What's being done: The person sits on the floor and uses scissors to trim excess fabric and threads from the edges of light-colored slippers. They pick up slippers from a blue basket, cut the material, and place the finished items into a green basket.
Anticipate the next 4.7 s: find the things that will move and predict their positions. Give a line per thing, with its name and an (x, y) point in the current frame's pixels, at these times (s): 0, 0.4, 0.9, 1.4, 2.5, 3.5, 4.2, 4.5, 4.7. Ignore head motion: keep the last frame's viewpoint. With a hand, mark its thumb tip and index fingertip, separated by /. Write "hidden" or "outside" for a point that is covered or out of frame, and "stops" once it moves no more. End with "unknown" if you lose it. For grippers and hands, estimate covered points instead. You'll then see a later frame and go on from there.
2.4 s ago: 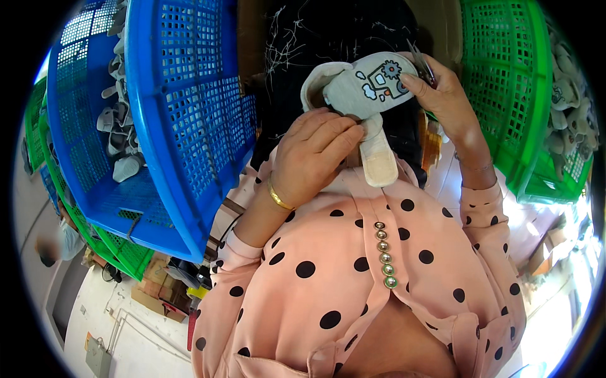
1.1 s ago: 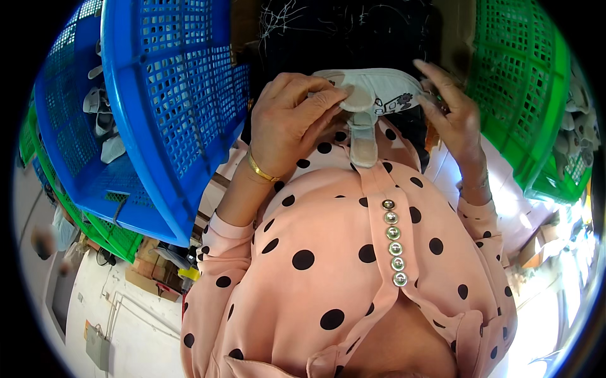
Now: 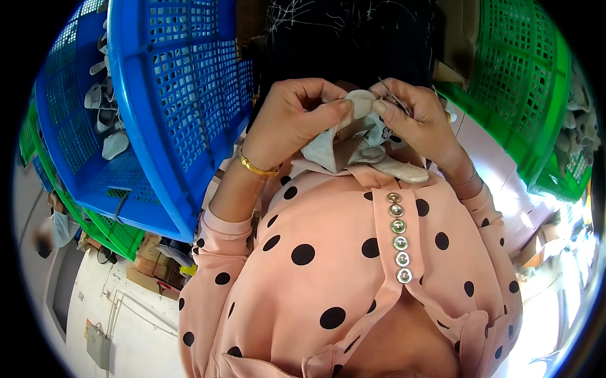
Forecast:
light grey slipper with tractor print: (352, 134) (353, 133) (354, 134) (354, 133) (375, 112) (371, 112) (360, 113) stops
small metal thread snips: (395, 97) (380, 97) (373, 95) (372, 92) (398, 68) (388, 69) (388, 76) (382, 72) (395, 69)
left hand: (349, 107)/(352, 105) (335, 100)/(343, 97) (335, 102)/(345, 97) (335, 100)/(345, 94) (366, 94)/(372, 79) (338, 73)/(342, 65) (329, 65)/(326, 58) (351, 86)/(348, 85) (338, 87)/(346, 85)
right hand: (373, 109)/(371, 98) (370, 115)/(402, 98) (365, 107)/(398, 95) (368, 104)/(398, 93) (383, 75)/(389, 84) (375, 74)/(386, 79) (372, 80)/(382, 82) (370, 79)/(375, 80) (375, 79)/(375, 75)

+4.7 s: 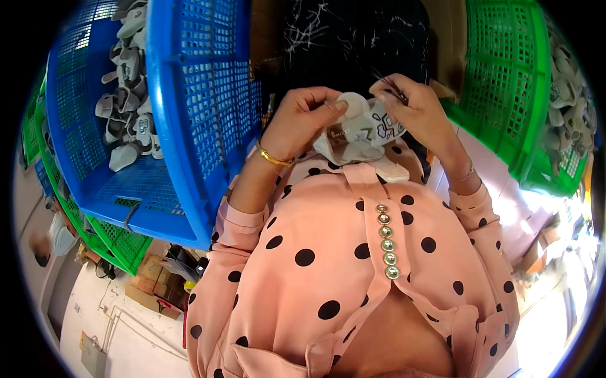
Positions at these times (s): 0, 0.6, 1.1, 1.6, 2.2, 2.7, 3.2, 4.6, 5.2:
light grey slipper with tractor print: (362, 130) (356, 136) (362, 107) (368, 107) (372, 107) stops
small metal thread snips: (392, 89) (371, 98) (386, 74) (392, 82) (396, 82) (398, 84) (394, 98) (384, 96) (396, 98)
left hand: (344, 106)/(350, 105) (339, 109)/(348, 102) (342, 102)/(338, 89) (347, 90)/(345, 84) (356, 103)/(359, 93) (367, 99)/(366, 92) (365, 99)/(366, 94) (360, 103)/(361, 99) (362, 101)/(363, 95)
right hand: (375, 98)/(375, 95) (361, 106)/(371, 104) (372, 81)/(377, 95) (377, 87)/(379, 100) (382, 87)/(384, 98) (382, 88)/(387, 95) (394, 107)/(420, 103) (409, 107)/(408, 99) (397, 107)/(423, 98)

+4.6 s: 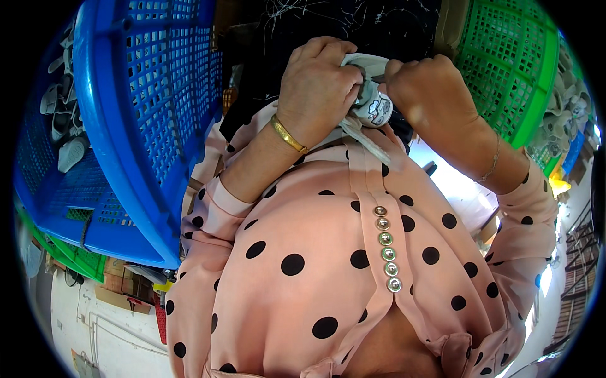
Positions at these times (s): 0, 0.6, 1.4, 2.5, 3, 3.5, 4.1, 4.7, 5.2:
light grey slipper with tractor print: (369, 93) (370, 93) (374, 93) (357, 77) (354, 55) (367, 104) (371, 111) (362, 114) (365, 112)
small metal thread snips: (381, 79) (396, 84) (391, 82) (407, 62) (408, 108) (418, 79) (409, 84) (418, 83) (410, 89)
left hand: (352, 84)/(355, 80) (356, 82)/(359, 76) (358, 79)/(359, 76) (313, 80)/(298, 44) (316, 57)/(328, 26) (379, 60)/(385, 56) (378, 89)/(377, 80) (380, 84)/(380, 80) (381, 85)/(383, 80)
right hand: (408, 95)/(410, 87) (397, 95)/(426, 89) (390, 91)/(419, 91) (392, 62)/(396, 54) (378, 106)/(403, 75) (410, 89)/(410, 81) (401, 92)/(401, 86) (409, 88)/(422, 88) (421, 99)/(437, 96)

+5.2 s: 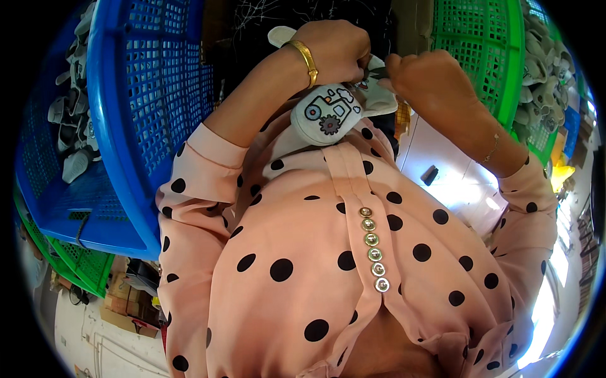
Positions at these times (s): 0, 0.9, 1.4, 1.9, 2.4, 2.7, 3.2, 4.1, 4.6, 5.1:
light grey slipper with tractor print: (341, 102) (346, 103) (347, 106) (350, 103) (353, 68) (347, 70) (337, 70) (334, 59) (343, 51) (383, 34)
small metal thread snips: (381, 73) (373, 69) (370, 66) (401, 86) (392, 54) (384, 65) (374, 61) hidden hidden hidden
left hand: (351, 73)/(354, 69) (353, 76)/(354, 71) (352, 78)/(354, 72) (343, 65)/(340, 62) (324, 68)/(337, 57) (310, 71)/(318, 58) (260, 28)/(260, 24) (333, 103)/(336, 96) (339, 90)/(345, 80) (381, 64)/(389, 55)
right hand: (393, 80)/(407, 74) (407, 79)/(403, 76) (397, 84)/(399, 79) (376, 94)/(392, 94) (389, 69)/(399, 74) (375, 71)/(383, 74) (368, 71)/(379, 74) (360, 88)/(369, 77) (362, 78)/(366, 65) (401, 49)/(401, 49)

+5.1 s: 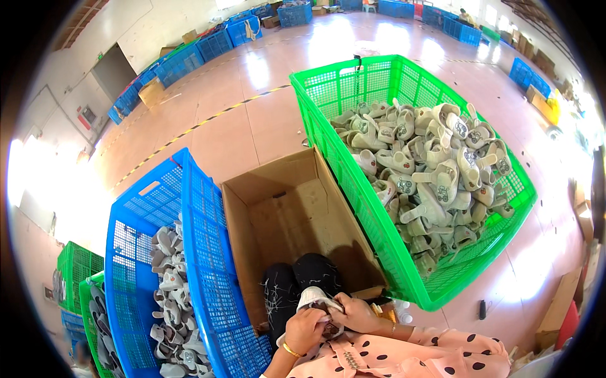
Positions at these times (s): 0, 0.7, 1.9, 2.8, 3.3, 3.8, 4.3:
light grey slipper with tractor print: (319, 307) (306, 274) hidden hidden hidden hidden hidden
small metal thread snips: hidden (349, 257) (332, 243) (308, 267) (270, 327) (333, 297) (319, 300)
light grey slipper with red patch: hidden hidden hidden (201, 291) (221, 336) (270, 333) (311, 327)
left hand: (325, 322)/(325, 317) (316, 305)/(319, 307) (217, 342)/(215, 339) (206, 297)/(210, 292) (212, 346)/(232, 326) outside (301, 339)/(283, 317)
right hand: (332, 308)/(337, 303) (335, 265)/(333, 265) (334, 231)/(324, 245) (301, 269)/(303, 277) (265, 344)/(249, 330) (334, 309)/(333, 308) (315, 307)/(322, 313)

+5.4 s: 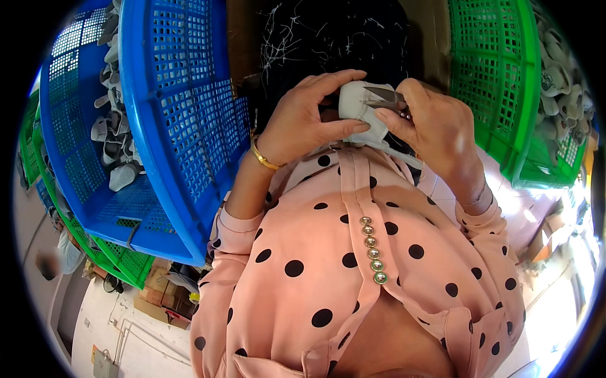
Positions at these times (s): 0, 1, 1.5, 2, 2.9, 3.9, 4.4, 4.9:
small metal thread snips: (386, 98) (394, 101) (383, 97) (388, 94) (408, 80) (406, 83) (404, 82) (401, 84)
light grey slipper with red patch: (365, 113) (370, 119) (372, 119) (375, 118) (390, 117) (377, 118) stops
left hand: (364, 132)/(360, 76) (362, 89)/(353, 85) (360, 97)/(359, 86) (363, 92)/(364, 85) (368, 136)/(387, 94) (354, 91)/(357, 93) (362, 105)/(361, 99) (359, 104)/(356, 100)
right hand: (379, 113)/(410, 107) (389, 112)/(414, 110) (383, 110)/(405, 109) (385, 105)/(410, 111) (391, 105)/(406, 73) (384, 92)/(403, 92) (384, 93)/(400, 89) (385, 95)/(403, 93)

